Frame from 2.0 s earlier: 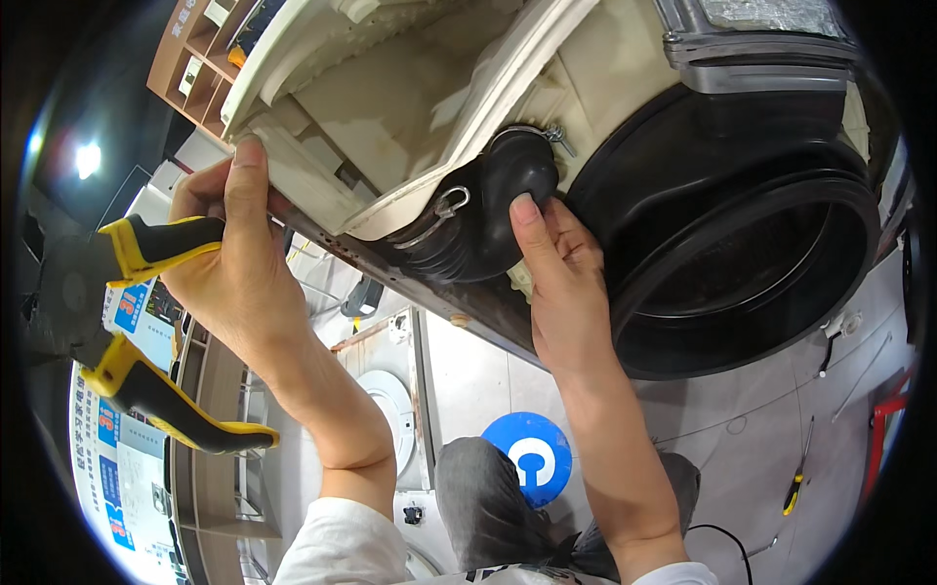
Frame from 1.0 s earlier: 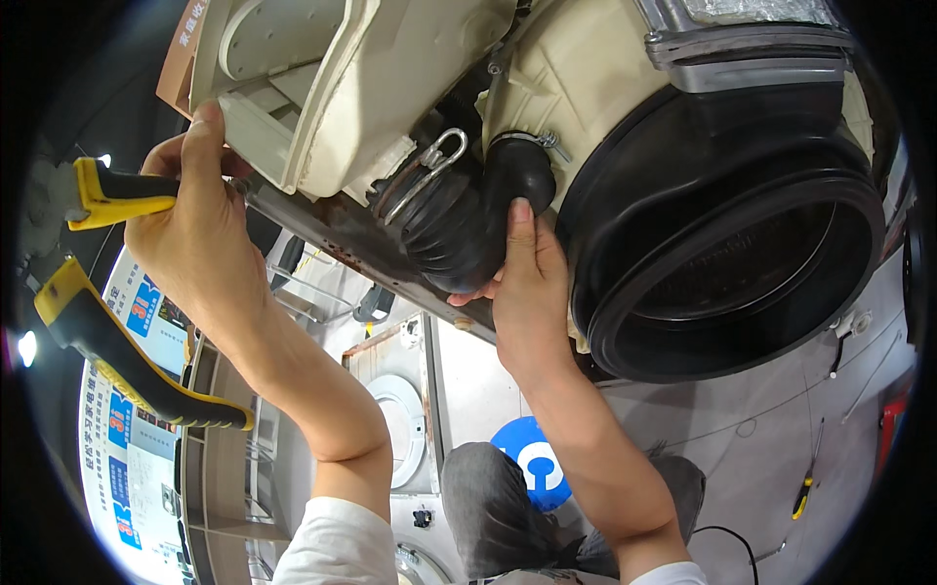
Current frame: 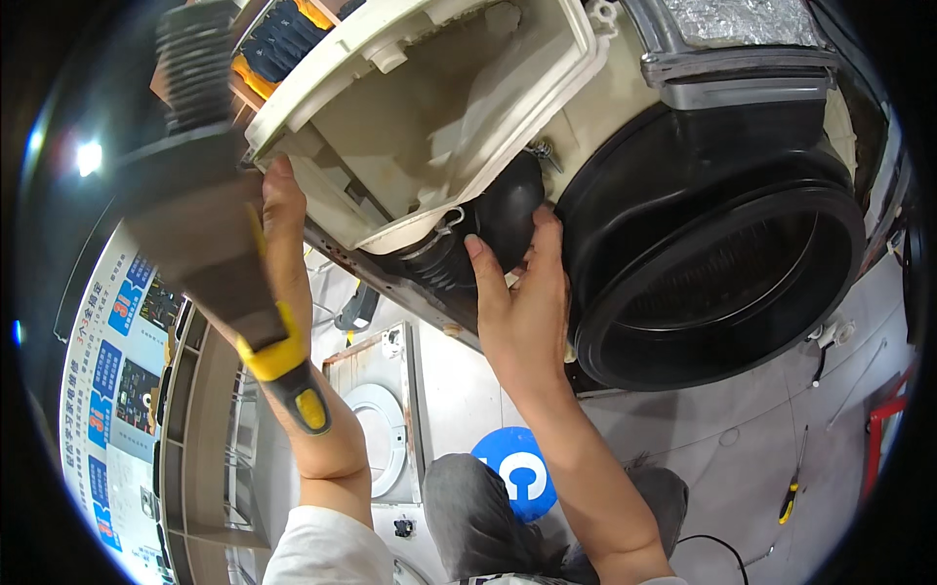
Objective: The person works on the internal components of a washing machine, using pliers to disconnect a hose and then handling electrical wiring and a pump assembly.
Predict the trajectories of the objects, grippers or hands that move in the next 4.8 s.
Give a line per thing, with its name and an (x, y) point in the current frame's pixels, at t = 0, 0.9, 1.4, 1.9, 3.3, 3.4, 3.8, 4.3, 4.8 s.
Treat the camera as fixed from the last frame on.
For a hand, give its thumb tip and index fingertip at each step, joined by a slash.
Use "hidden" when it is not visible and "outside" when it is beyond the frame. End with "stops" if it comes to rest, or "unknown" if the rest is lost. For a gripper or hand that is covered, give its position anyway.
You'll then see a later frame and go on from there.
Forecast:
yellow and black combination pliers: (205, 234) (316, 240) (250, 321) (242, 287) (181, 254) (181, 254) (195, 317) (248, 353) (258, 342)
cream plastic detergent dispenser housing: (417, 117) (476, 155) (460, 116) (474, 111) (456, 110) (456, 112) (463, 120) stops
black rubber hose with clamps: (486, 227) (484, 215) (445, 259) stops
left hand: (285, 150)/(266, 174) (296, 188)/(280, 172) (274, 185)/(265, 157) (309, 155)/(296, 124) (268, 153)/(276, 125) (264, 151)/(273, 120) (259, 191)/(267, 164) (293, 268)/(320, 273) (304, 265)/(324, 276)
right hand: (478, 244)/(529, 211) (474, 248)/(460, 281) (521, 199)/(536, 216) (506, 169)/(528, 144) (479, 155)/(509, 128) (478, 158)/(508, 131) (526, 226)/(549, 187) (579, 341)/(604, 302) (549, 301)/(536, 220)

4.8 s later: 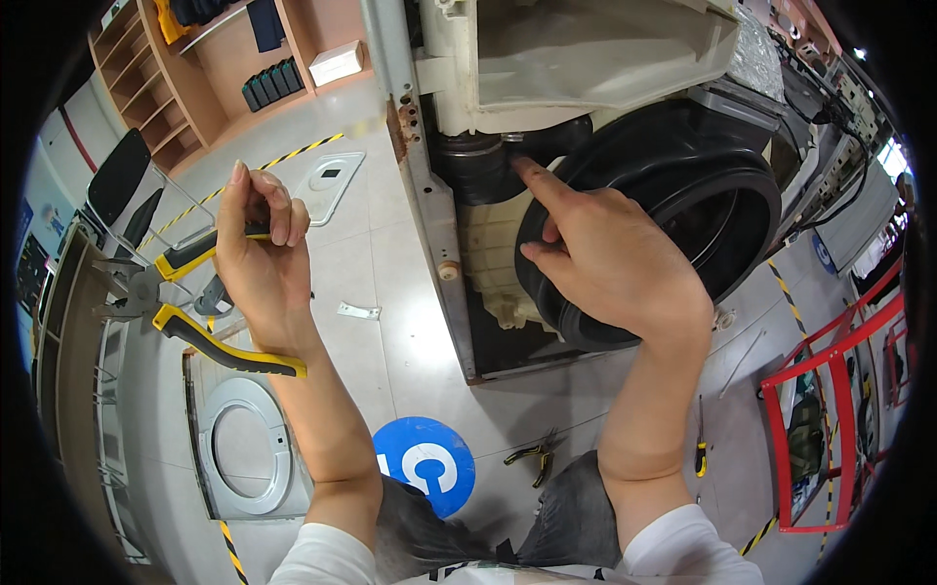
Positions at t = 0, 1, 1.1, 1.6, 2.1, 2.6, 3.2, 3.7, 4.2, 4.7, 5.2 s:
yellow and black combination pliers: (149, 290) (168, 277) (169, 277) (187, 265) (199, 256) (223, 242) (228, 241) (220, 257) (220, 251) (218, 245) (210, 257)
cream plastic detergent dispenser housing: (586, 51) (586, 51) (586, 51) (611, 43) (574, 68) (449, 30) stops
black rubber hose with clamps: (505, 164) (519, 161) (521, 164) (526, 168) (499, 178) (507, 160) stops
left hand: (234, 176)/(259, 194) (236, 181)/(257, 199) (234, 183)/(254, 201) (252, 180)/(272, 199) (267, 175)/(289, 193) (308, 184)/(334, 157) (315, 189)/(349, 164) (319, 187)/(345, 177) (314, 197)/(339, 184) stops
right hand: (543, 245)/(536, 167) (574, 140)/(565, 156) (576, 138)/(563, 157) (587, 134)/(563, 152) (568, 129)/(546, 170) (495, 198)/(533, 151) (431, 353)/(432, 289) (400, 373)/(390, 332) (395, 377)/(387, 336) (394, 377)/(390, 341) (401, 379)/(389, 333)

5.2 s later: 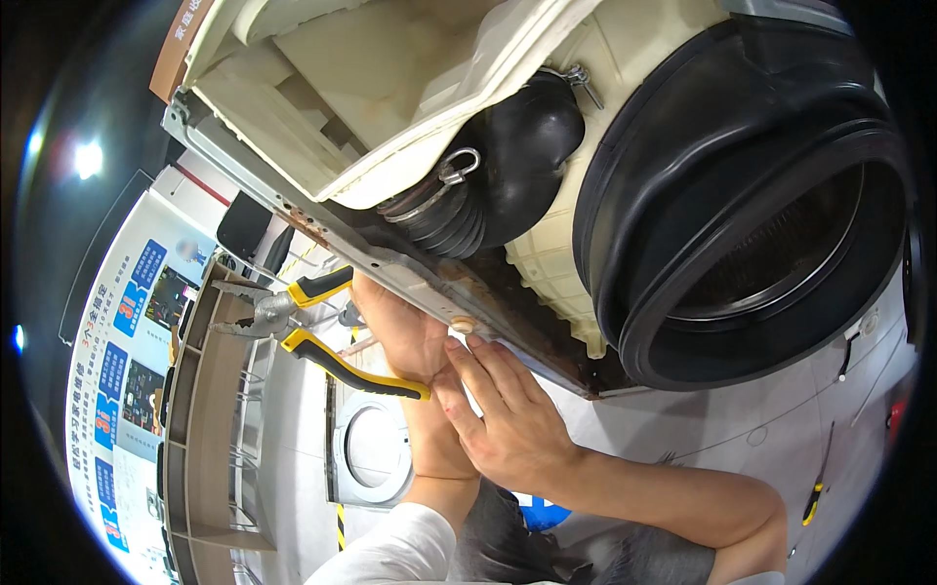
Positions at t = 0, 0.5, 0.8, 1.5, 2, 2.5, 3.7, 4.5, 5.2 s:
yellow and black combination pliers: (283, 316) (285, 318) (287, 318) (286, 318) (285, 318) (283, 317) (302, 301) (338, 264) (315, 276)
black rubber hose with clamps: (505, 187) (505, 187) (505, 187) (505, 187) (505, 187) (505, 187) (505, 187) (550, 187) (526, 181)
left hand: (371, 244)/(392, 234) (368, 245)/(392, 227) (366, 245)/(390, 229) (367, 245)/(388, 228) (369, 246)/(393, 232) (375, 244)/(396, 240) (393, 216)/(406, 207) (413, 196)/(431, 227) (405, 200)/(420, 202)
right hand: (460, 416)/(444, 375) (463, 413)/(448, 378) (464, 410)/(447, 378) (463, 411)/(446, 377) (463, 412)/(446, 378) (464, 415)/(447, 377) (552, 289)/(576, 218) (595, 125)/(591, 155) (544, 189)/(579, 158)

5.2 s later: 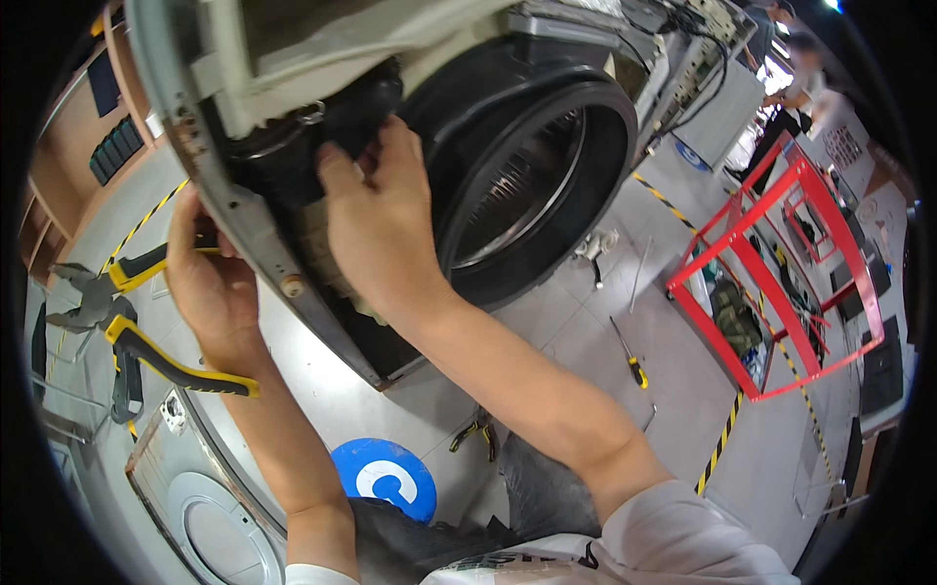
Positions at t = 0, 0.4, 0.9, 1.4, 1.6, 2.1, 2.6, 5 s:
left hand: (189, 192)/(205, 191) (189, 193)/(209, 189) (181, 196)/(199, 214) (177, 191)/(201, 211) (177, 199)/(203, 209) (172, 200)/(194, 205) (153, 210)/(173, 235) unknown
right hand: (339, 150)/(361, 128) (449, 220)/(506, 164) (378, 180)/(408, 158) (418, 181)/(413, 160) (386, 160)/(392, 149) (468, 290)/(475, 273) unknown

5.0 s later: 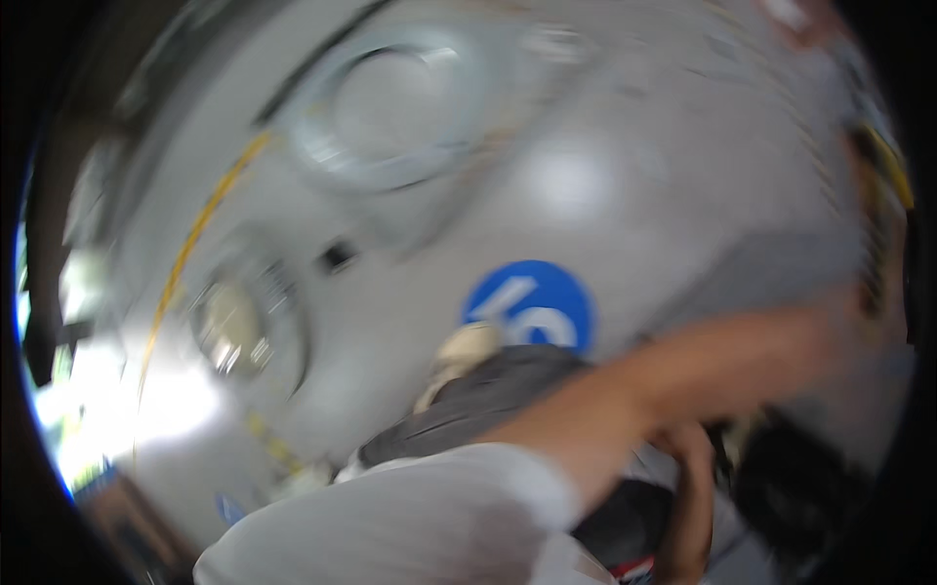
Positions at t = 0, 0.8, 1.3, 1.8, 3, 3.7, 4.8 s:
yellow and black combination pliers: hidden (845, 126) (838, 121) (833, 115) (810, 158) (818, 135) (744, 72)
right hand: (630, 404)/(634, 377) (577, 368)/(586, 338) (573, 361)/(584, 331) (572, 360)/(582, 329) (600, 373)/(601, 352) (586, 382)/(591, 355) (604, 296)/(607, 288)

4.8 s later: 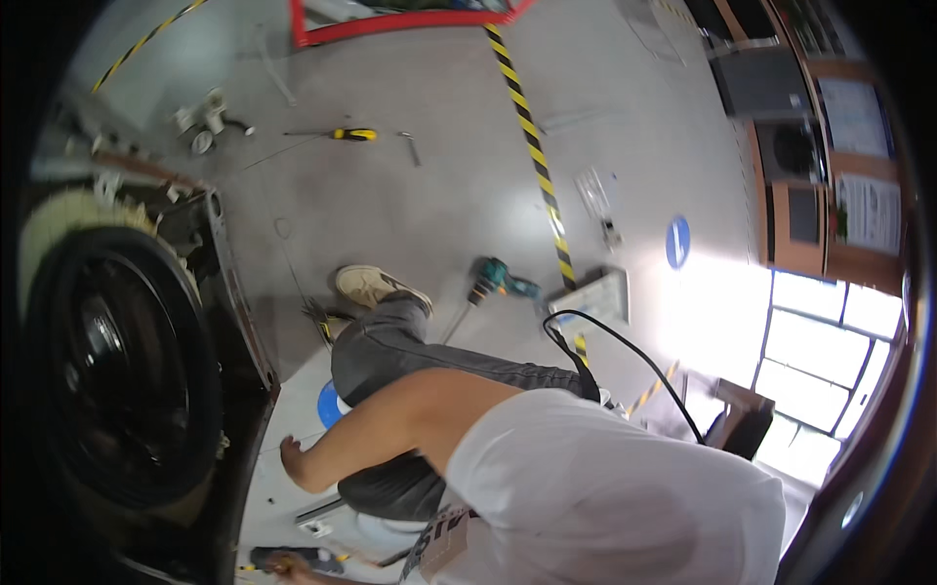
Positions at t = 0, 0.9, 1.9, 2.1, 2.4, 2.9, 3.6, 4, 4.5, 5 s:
yellow and black combination pliers: (263, 567) outside outside outside outside outside hidden hidden hidden hidden
left hand: (272, 574)/(268, 568) outside outside outside outside outside unknown
right hand: (325, 468)/(314, 456) (629, 394)/(624, 396) (718, 264)/(711, 268) (706, 318)/(700, 320) (701, 346)/(694, 346) (693, 270)/(684, 272) (698, 97)/(688, 102) (755, 94)/(747, 100) (802, 32)/(791, 43) (814, 59)/(803, 65)

